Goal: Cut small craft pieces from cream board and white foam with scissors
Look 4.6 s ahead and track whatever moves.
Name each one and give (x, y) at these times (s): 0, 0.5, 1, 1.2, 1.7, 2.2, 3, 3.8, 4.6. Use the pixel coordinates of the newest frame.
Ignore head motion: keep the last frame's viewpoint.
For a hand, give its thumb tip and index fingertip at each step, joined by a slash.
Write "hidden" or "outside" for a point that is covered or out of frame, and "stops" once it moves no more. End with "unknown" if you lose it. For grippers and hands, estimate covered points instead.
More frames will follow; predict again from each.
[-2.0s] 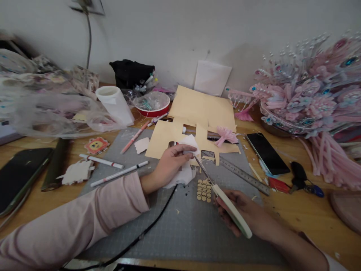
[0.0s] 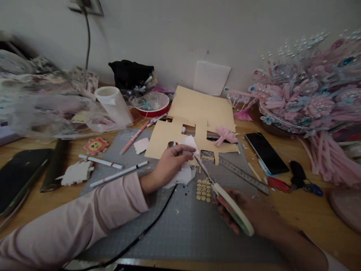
right hand: (216, 198)/(216, 202) (215, 197)/(216, 203) (220, 195)/(220, 200) (218, 196)/(219, 201) (218, 198)/(218, 204) (217, 197)/(217, 202) (216, 195)/(219, 203) (222, 192)/(219, 200) (214, 199)/(215, 200)

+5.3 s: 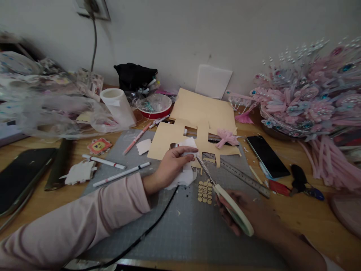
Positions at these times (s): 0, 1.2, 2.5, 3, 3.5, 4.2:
right hand: (215, 202)/(217, 204) (217, 199)/(220, 201) (218, 199)/(217, 207) (223, 198)/(225, 200) (219, 198)/(223, 202) (215, 199)/(220, 204)

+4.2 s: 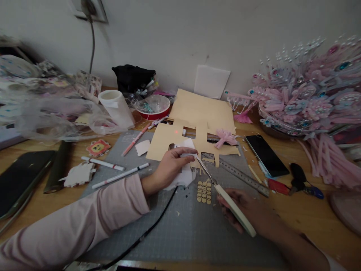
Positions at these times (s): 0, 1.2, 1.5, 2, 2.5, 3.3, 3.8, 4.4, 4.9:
scissors with cream and green handles: (222, 193) (226, 187) (231, 181) (221, 185) (226, 184) (228, 188) stops
small white foam piece: (188, 147) (190, 155) (191, 157) (191, 149) (192, 149) (195, 152) stops
left hand: (196, 158)/(197, 153) (195, 160)/(195, 150) (196, 161)/(196, 152) (194, 158)/(194, 156) (195, 161)/(196, 154) (194, 164)/(199, 158) stops
right hand: (214, 199)/(219, 204) (222, 193)/(225, 198) (232, 180)/(227, 196) (238, 192)/(217, 202) (244, 185)/(224, 204) (233, 194)/(228, 207) (233, 195)/(227, 206) (232, 196)/(227, 206) (230, 196)/(228, 205)

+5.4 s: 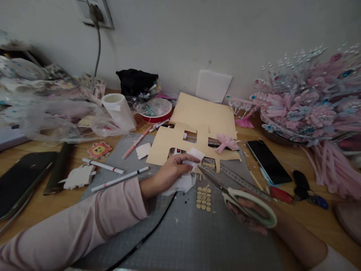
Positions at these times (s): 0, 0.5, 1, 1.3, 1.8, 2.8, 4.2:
right hand: (233, 201)/(230, 208) (233, 198)/(229, 208) (229, 200)/(229, 209) stops

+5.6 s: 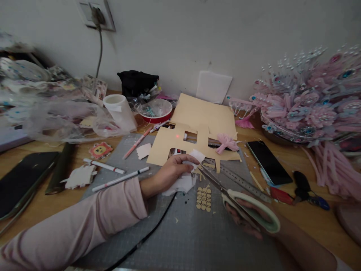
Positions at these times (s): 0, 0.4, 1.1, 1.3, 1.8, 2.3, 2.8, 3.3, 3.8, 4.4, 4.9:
scissors with cream and green handles: (230, 196) (228, 196) (228, 197) (227, 197) (226, 196) (228, 198) (230, 198) (228, 197) (226, 197) (226, 197) (238, 187)
right hand: (233, 201)/(229, 209) (228, 201)/(227, 206) (230, 204)/(227, 204) (230, 203)/(228, 204) (231, 203)/(228, 204) (230, 204)/(229, 206) (234, 203)/(227, 207) (231, 201)/(228, 210) (229, 203)/(229, 207) (229, 205)/(227, 210) (247, 190)/(231, 206)

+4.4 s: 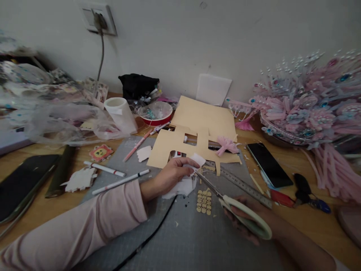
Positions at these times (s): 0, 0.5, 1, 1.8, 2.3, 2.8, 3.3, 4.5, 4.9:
scissors with cream and green handles: (226, 200) (237, 190) (231, 198) (220, 212) (220, 217) stops
right hand: (229, 208)/(228, 213) (247, 193)/(231, 209) unknown

